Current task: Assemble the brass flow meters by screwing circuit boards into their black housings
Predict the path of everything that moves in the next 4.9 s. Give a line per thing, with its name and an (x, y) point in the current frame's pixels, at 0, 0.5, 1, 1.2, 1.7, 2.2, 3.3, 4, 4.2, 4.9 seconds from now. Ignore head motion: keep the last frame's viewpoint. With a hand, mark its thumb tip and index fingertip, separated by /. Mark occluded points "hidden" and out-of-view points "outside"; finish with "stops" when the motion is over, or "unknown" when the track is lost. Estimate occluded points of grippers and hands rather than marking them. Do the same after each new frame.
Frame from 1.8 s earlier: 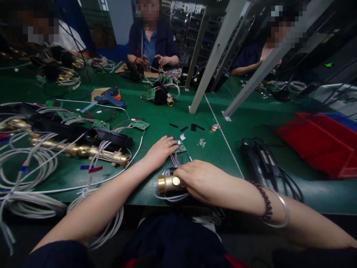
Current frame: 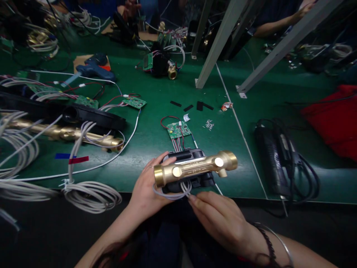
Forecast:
small black plastic strip: (208, 106) (208, 106) (208, 106) (208, 106) (208, 106) (208, 106) (208, 106) (227, 126) (221, 184) (186, 181)
left hand: (178, 189)/(175, 160) (179, 190)/(176, 159) (179, 189)/(170, 156) (179, 187)/(166, 153) (181, 187)/(167, 154) (186, 190)/(170, 155) (179, 182)/(169, 154) (177, 180)/(168, 153) (182, 183)/(170, 153) (183, 188)/(179, 187)
right hand: (195, 203)/(188, 201) (195, 205)/(185, 201) (192, 199)/(180, 189) (199, 198)/(184, 195) (195, 201)/(183, 197) (199, 195)/(187, 192) (225, 116)/(219, 114) (229, 134)/(219, 111) (226, 184)/(215, 176) (199, 193)/(188, 182)

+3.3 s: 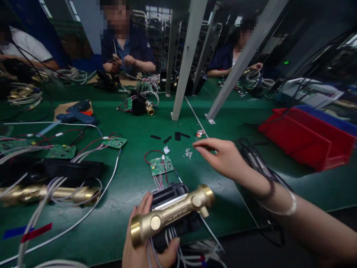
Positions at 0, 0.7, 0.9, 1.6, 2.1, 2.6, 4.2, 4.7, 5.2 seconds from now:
black electric screwdriver: (250, 160) (250, 160) (250, 160) (250, 160) (250, 160) (250, 160) (250, 160) (247, 178) outside
small black plastic strip: (185, 136) (197, 163) (198, 235) (171, 232) (173, 229) hidden hidden hidden hidden
left hand: (166, 232)/(151, 198) (164, 228)/(151, 197) (170, 232)/(152, 197) (169, 240)/(164, 240) (166, 238)/(173, 233) unknown
right hand: (198, 150)/(193, 148) (200, 170)/(188, 149) (203, 232)/(190, 226) (183, 247)/(174, 232) (189, 246)/(178, 244) (189, 159)/(190, 160) (192, 241)/(180, 232) (239, 175)/(244, 166) unknown

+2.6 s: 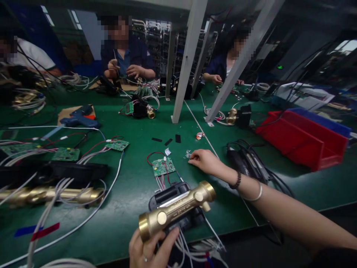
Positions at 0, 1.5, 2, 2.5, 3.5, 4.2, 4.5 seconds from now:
black electric screwdriver: (239, 165) (239, 165) (246, 177) outside (227, 221) (291, 214) (258, 199)
right hand: (190, 159)/(191, 160) (195, 236)/(183, 228) (238, 174)/(243, 165) unknown

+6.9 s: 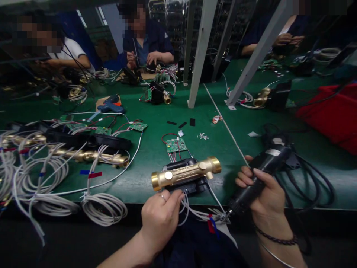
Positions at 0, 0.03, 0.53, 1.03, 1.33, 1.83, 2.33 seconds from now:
black electric screwdriver: (259, 179) (263, 179) (245, 188) (223, 179) (213, 177) (206, 174) (257, 180)
left hand: (180, 194)/(180, 192) (180, 194)/(180, 192) (178, 194)/(180, 190) (177, 196)/(179, 193) (176, 199)/(179, 196) (177, 201)/(179, 197) (172, 200)/(176, 195)
right hand: (256, 170)/(251, 159) (258, 170)/(253, 159) (205, 189)/(231, 150) (186, 178)/(197, 149) (177, 182)/(187, 156) (170, 176)/(180, 160) (199, 199)/(204, 157)

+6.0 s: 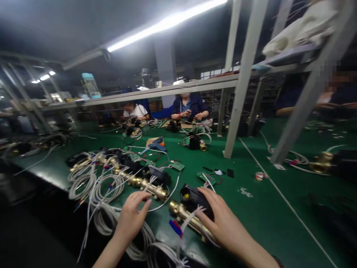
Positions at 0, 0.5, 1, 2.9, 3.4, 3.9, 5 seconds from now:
brass flow meter with black housing: (192, 212) (180, 193) (181, 191) hidden hidden hidden hidden
blue hot glue gun: (157, 144) (157, 144) (157, 144) (152, 143) (127, 133) (91, 119) (81, 131)
green circuit board with display: hidden hidden hidden (69, 164) (69, 164) (99, 146) (88, 135)
left hand: (151, 202)/(152, 196) (144, 186)/(138, 175) (148, 179)/(146, 171) unknown
right hand: (199, 211)/(198, 192) (178, 188)/(177, 174) (175, 186)/(179, 169) (158, 149)/(162, 148) unknown

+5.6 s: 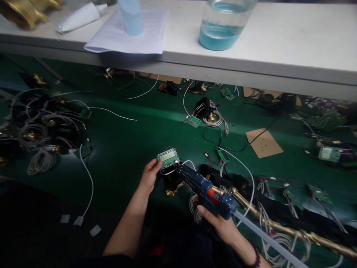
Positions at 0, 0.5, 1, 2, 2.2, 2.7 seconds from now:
blue hot glue gun: (206, 191) (213, 192) (214, 192) (279, 214) (293, 216) (282, 215)
green circuit board with display: (168, 157) (168, 158) (168, 157) (169, 151) stops
left hand: (165, 161)/(166, 159) (164, 161)/(166, 159) (165, 161)/(166, 159) (184, 136)/(181, 135) (221, 143)/(217, 142) (235, 146)/(228, 148)
right hand: (198, 206)/(195, 201) (203, 204)/(199, 200) (204, 204)/(201, 200) (270, 220)/(251, 209) (286, 223)/(264, 212) (274, 219)/(254, 213)

